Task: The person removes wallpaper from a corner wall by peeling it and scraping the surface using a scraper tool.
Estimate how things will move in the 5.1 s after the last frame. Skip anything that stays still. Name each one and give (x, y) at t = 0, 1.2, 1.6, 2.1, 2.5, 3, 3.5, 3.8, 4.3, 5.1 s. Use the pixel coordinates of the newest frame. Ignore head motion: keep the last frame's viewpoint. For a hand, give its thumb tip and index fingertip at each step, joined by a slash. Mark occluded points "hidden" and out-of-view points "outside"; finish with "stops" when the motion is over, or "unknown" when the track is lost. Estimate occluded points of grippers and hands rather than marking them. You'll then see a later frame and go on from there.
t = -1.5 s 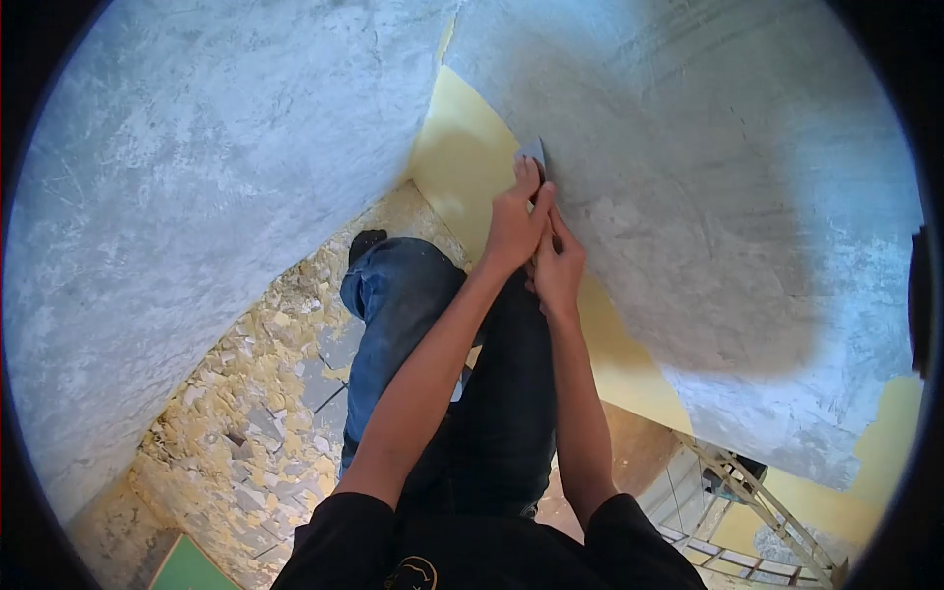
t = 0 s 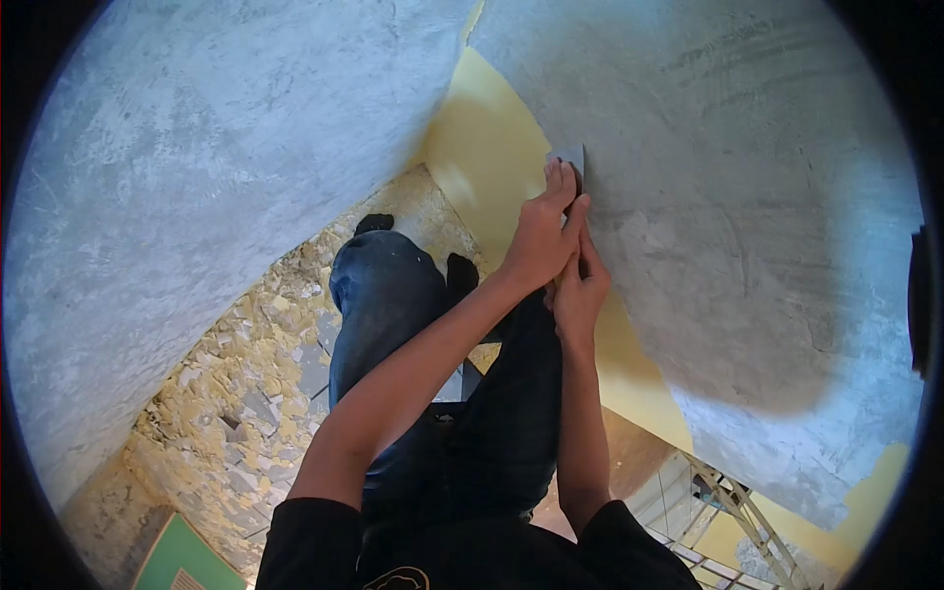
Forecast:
metal scraper with black and yellow handle: (574, 192) (566, 178) (578, 181) (578, 185) (574, 183) (575, 181) (563, 171) stops
left hand: (588, 202)/(571, 169) (580, 189)/(563, 157) (588, 191)/(571, 155) (587, 193)/(568, 154) (587, 193)/(568, 157) (589, 188)/(566, 151) (584, 170)/(558, 140) (581, 179)/(560, 147) (582, 193)/(563, 158) (576, 184)/(561, 150)
right hand: (571, 240)/(571, 218) (563, 229)/(564, 206) (575, 229)/(574, 206) (573, 229)/(573, 209) (569, 228)/(570, 209) (574, 235)/(578, 211) (576, 221)/(570, 200) (568, 229)/(567, 204) stops

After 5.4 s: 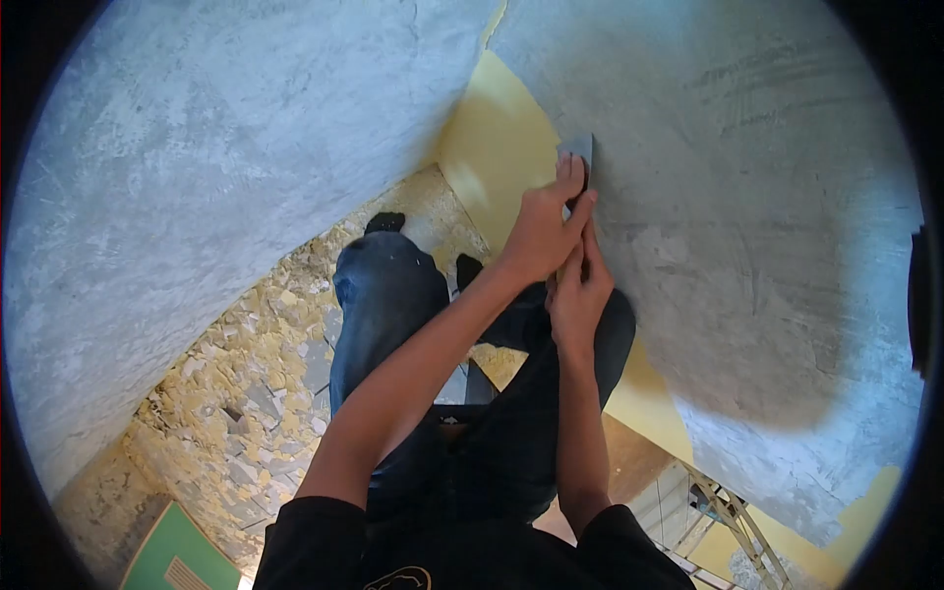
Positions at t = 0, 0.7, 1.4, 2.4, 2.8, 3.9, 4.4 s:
metal scraper with black and yellow handle: (580, 189) (577, 183) (573, 186) (570, 170) (562, 171) (567, 171) (569, 178)
left hand: (592, 196)/(580, 161) (589, 188)/(572, 152) (589, 188)/(574, 155) (585, 170)/(569, 135) (580, 168)/(564, 139) (581, 177)/(563, 139) (579, 178)/(565, 135)
right hand: (574, 241)/(579, 215) (573, 233)/(578, 212) (569, 231)/(576, 205) (566, 222)/(575, 200) (563, 220)/(572, 196) stops

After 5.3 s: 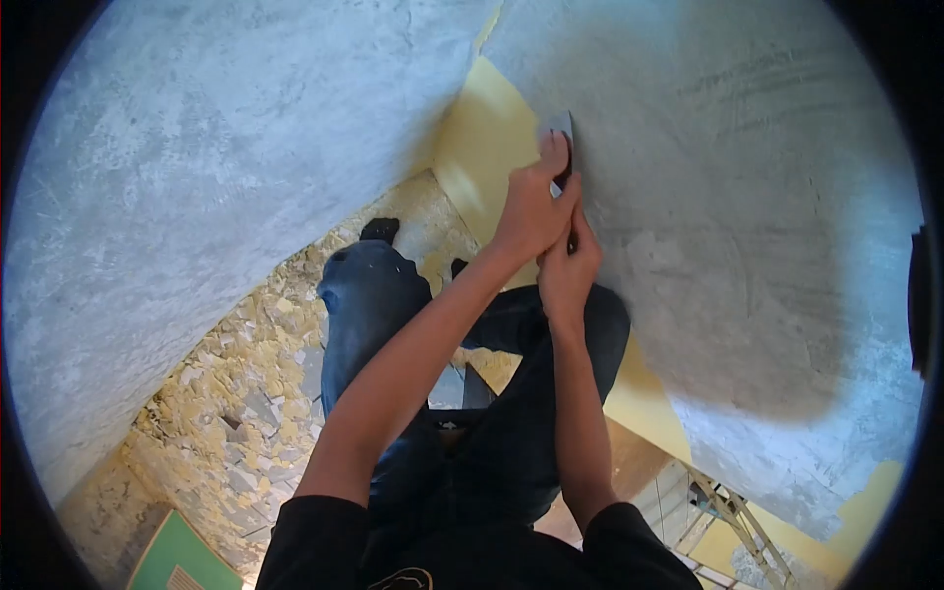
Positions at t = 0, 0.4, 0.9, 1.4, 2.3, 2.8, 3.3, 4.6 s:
right hand: (558, 215)/(570, 190) (554, 215)/(566, 189) (549, 210)/(558, 188) (555, 217)/(567, 193) (551, 215)/(567, 188) (546, 216)/(557, 195) (607, 546)/(577, 541) outside

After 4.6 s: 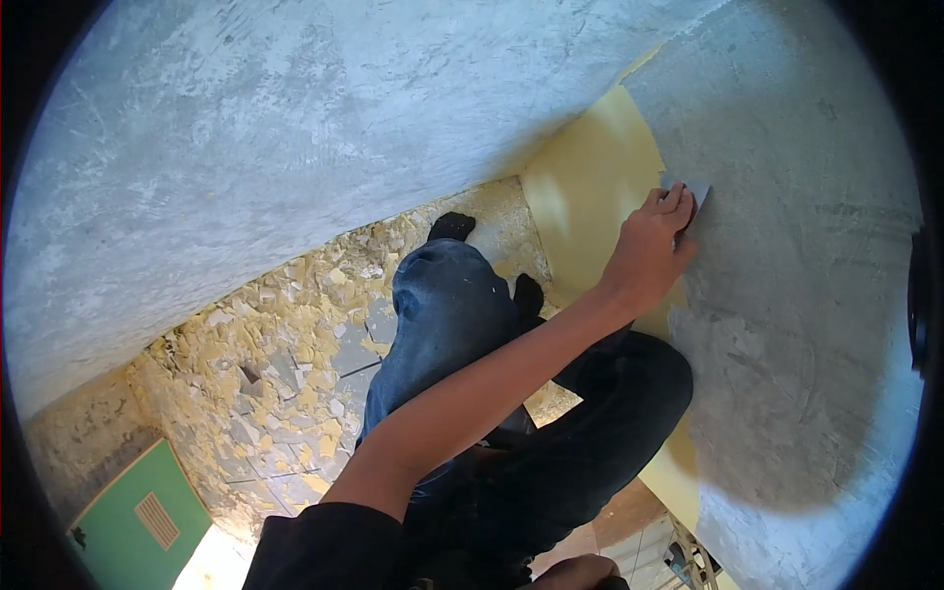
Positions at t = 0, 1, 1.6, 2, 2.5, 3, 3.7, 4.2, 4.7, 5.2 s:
left hand: (685, 240)/(689, 192) (683, 236)/(686, 189) (683, 235)/(686, 189) (680, 240)/(683, 194) (684, 239)/(688, 207) (681, 240)/(686, 194) (707, 241)/(682, 196) (699, 231)/(683, 185) stops
right hand: outside outside outside outside outside outside (684, 286)/(684, 260) (681, 275)/(677, 251) (670, 272)/(673, 246) (669, 267)/(674, 240)

